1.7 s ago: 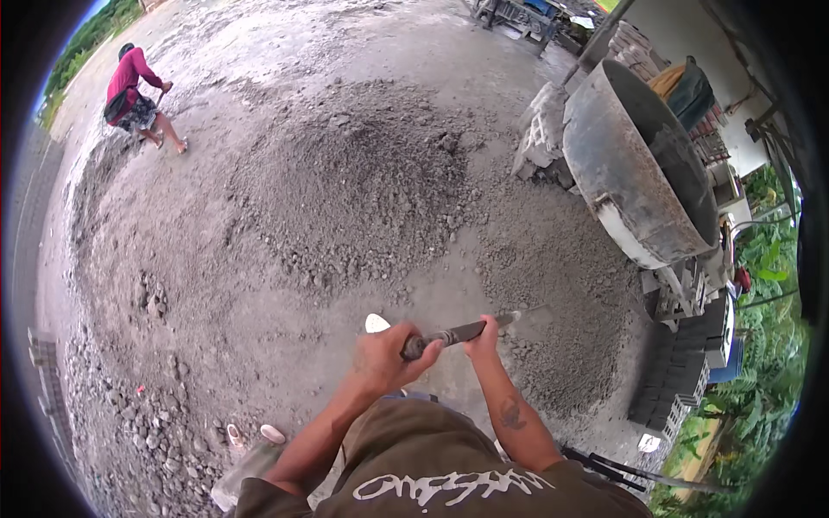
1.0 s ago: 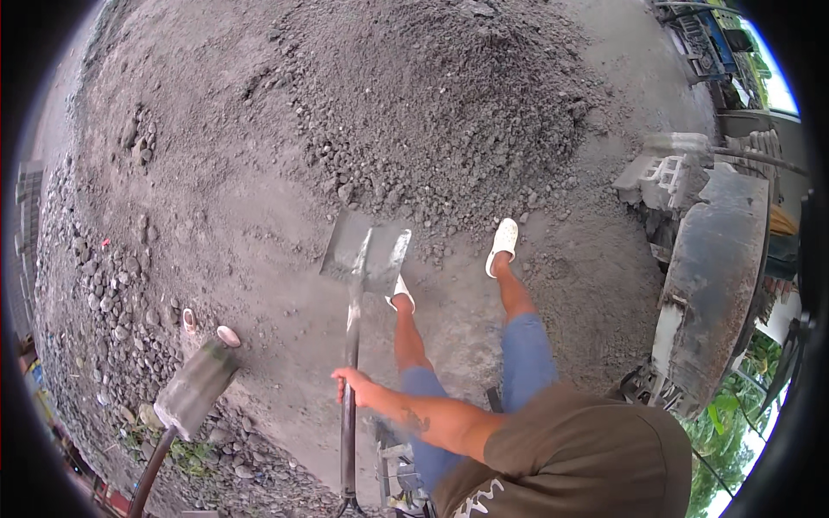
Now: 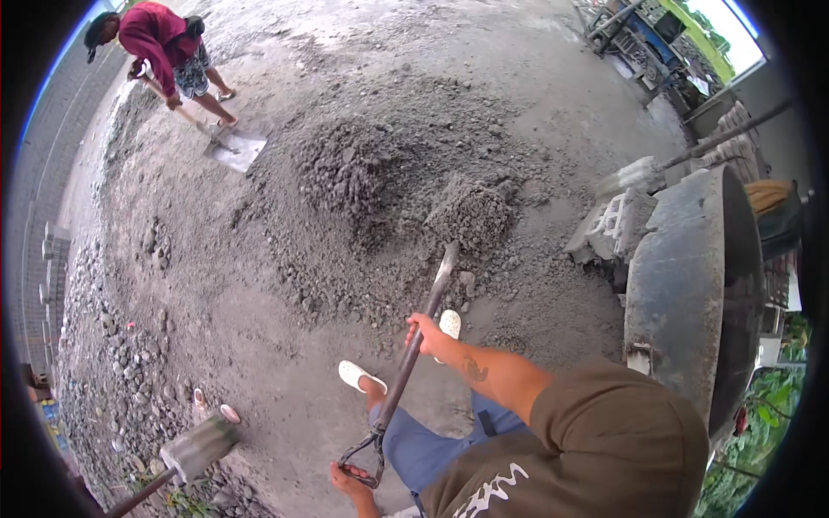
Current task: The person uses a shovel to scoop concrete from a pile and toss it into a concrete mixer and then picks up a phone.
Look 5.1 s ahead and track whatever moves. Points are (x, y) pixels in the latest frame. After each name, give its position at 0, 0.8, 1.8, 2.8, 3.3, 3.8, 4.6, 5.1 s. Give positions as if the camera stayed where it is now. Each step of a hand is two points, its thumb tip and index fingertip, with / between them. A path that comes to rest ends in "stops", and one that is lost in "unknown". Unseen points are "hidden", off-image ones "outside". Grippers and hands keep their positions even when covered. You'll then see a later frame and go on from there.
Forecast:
metal shovel with D-handle: (414, 343) (583, 404) (375, 380) (661, 343) (612, 452) (410, 427) (432, 387) (510, 350)
left hand: (327, 463)/(343, 468) (374, 455)/(376, 455) (346, 461)/(356, 464) (564, 394)/(557, 394) (499, 496)/(491, 487) (361, 514)/(373, 517) (403, 469)/(412, 470) (383, 447)/(398, 454)
right hand: (408, 316)/(413, 321) (654, 322)/(647, 345) (370, 360)/(375, 362) (709, 282)/(704, 291) (677, 400)/(666, 408) (406, 403)/(414, 409) (424, 366)/(429, 368) (511, 316)/(515, 321)

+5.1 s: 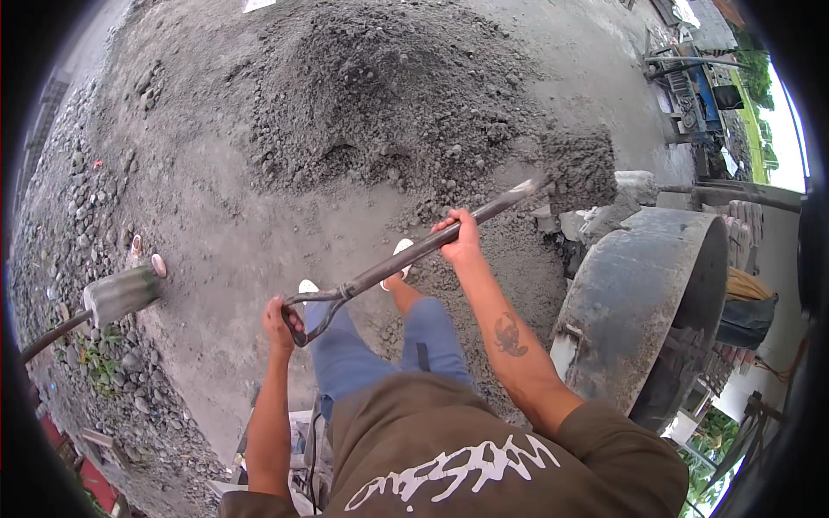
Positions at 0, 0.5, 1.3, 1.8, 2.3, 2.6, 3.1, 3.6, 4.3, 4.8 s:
metal shovel with D-handle: (438, 240) (623, 406) (300, 319) (385, 254) (416, 279) (470, 242) (644, 329) (418, 304) (405, 262) (522, 204)
left hand: (274, 297)/(286, 313) (545, 473)/(541, 447) (224, 371)/(231, 384) (326, 296)/(334, 307) (360, 343)/(370, 350) (366, 309)/(373, 318) (557, 364)/(540, 344) (317, 346)/(326, 356) (349, 293)/(357, 307) (462, 230)/(466, 243)
right hand: (452, 210)/(455, 217) (672, 379)/(665, 384) (299, 308)/(301, 312) (388, 239)/(389, 241) (414, 263)/(416, 265) (469, 221)/(473, 225) (683, 332)/(678, 334) (423, 282)/(428, 289) (402, 252)/(406, 254) (528, 188)/(530, 191)

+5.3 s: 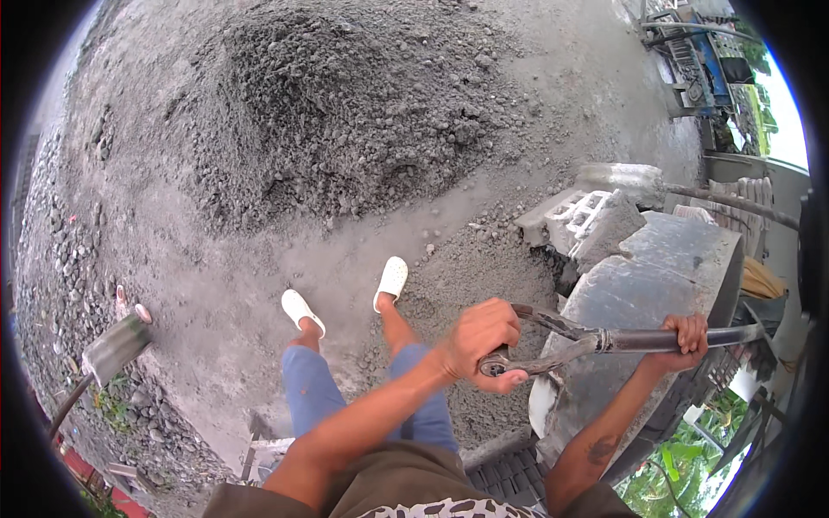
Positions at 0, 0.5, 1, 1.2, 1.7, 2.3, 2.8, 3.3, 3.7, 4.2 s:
metal shovel with D-handle: (654, 341) (378, 156) (203, 328) (283, 236) (330, 233) (739, 411) (323, 128) (190, 349) (238, 212) (300, 243)
left hand: (524, 365)/(510, 342) (227, 267)/(240, 276) (118, 426)/(129, 435) (189, 335)/(201, 344) (190, 347)/(206, 359) outside/(654, 458) (140, 248)/(152, 257) (150, 452)/(162, 456) (184, 338)/(195, 343) (199, 373)/(215, 383)
right hand: (703, 331)/(700, 335) (472, 78)/(472, 97) (196, 303)/(198, 310) (292, 207)/(295, 212) (344, 194)/(348, 203) (736, 382)/(726, 390) (396, 49)/(397, 72) (171, 352)/(174, 356) (243, 181)/(245, 185) (312, 192)/(316, 199)

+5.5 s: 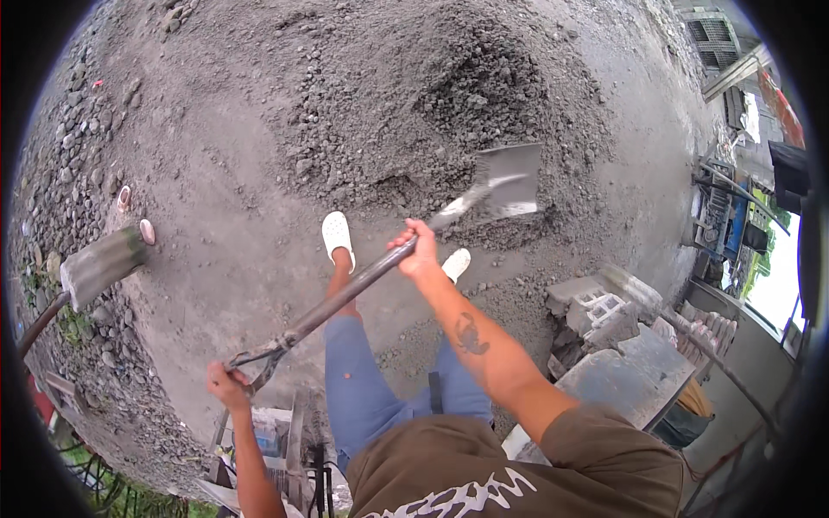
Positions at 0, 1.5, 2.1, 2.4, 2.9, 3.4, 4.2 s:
metal shovel with D-handle: (392, 259) (662, 410) (639, 392) (402, 236) (236, 252) (359, 237) (643, 483)
left hand: (213, 363)/(227, 371) (640, 369)/(631, 371) (584, 291)/(565, 295) (235, 283)/(246, 295) (134, 372)/(149, 383) (245, 335)/(257, 344) (627, 507)/(627, 492)
right hand: (408, 219)/(415, 233) (676, 406)/(670, 410) (667, 393)/(656, 397) (451, 190)/(457, 207) (222, 238)/(224, 246) (363, 203)/(367, 210) (651, 470)/(647, 471)

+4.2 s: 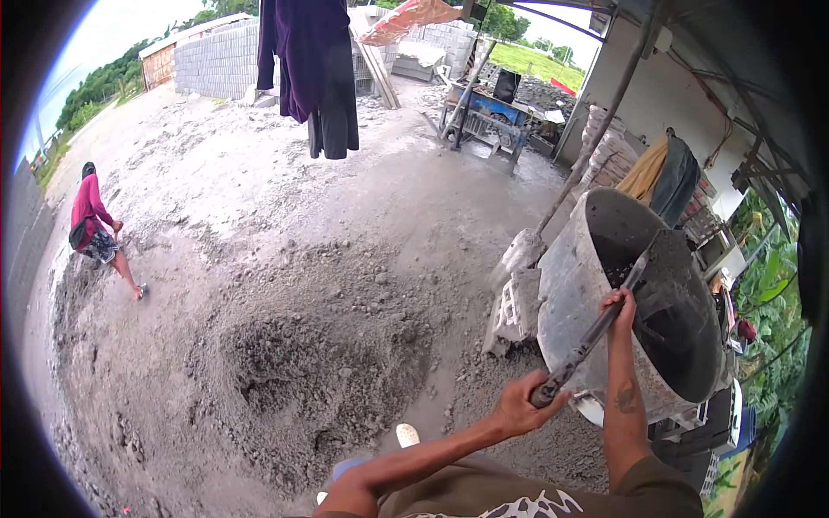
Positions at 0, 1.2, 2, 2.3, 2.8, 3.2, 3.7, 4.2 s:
metal shovel with D-handle: (601, 326) (302, 508) (309, 487) (321, 482) (504, 336) (587, 389) (355, 475) outside
left hand: (565, 395)/(543, 393) outside outside outside (383, 415)/(394, 425) (501, 465)/(480, 449) outside outside
right hand: (621, 287)/(621, 294) (290, 486)/(297, 489) (301, 470)/(304, 472) (313, 460)/(317, 463) (540, 279)/(543, 289) (643, 331)/(645, 343) (357, 436)/(365, 439) outside

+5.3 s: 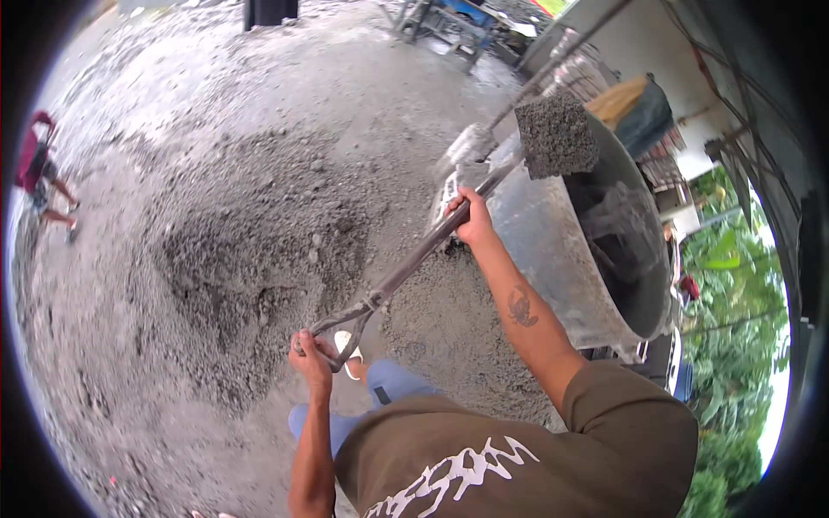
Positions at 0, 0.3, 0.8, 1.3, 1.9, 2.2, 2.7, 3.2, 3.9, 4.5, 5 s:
metal shovel with D-handle: (443, 231) (574, 295) (282, 390) (308, 493) (293, 427) (303, 376) (559, 257) (341, 361) (289, 450) (297, 403) (424, 236)
left hand: (300, 330)/(313, 339) (513, 434)/(484, 418) (258, 485)/(273, 487) outside (316, 513)/(327, 509) (282, 483)/(299, 484) (508, 337)/(479, 332) (272, 431)/(283, 436) outside (292, 492)/(306, 492) (285, 317)/(294, 326)
right hand: (461, 187)/(463, 198) (595, 234)/(594, 248) (275, 340)/(286, 347) (299, 493)/(302, 493) (277, 410)/(280, 411) (287, 346)/(293, 349) (600, 213)/(599, 219) (364, 296)/(371, 309) (280, 436)/(284, 437) (288, 383)/(293, 384) (442, 198)/(448, 207)

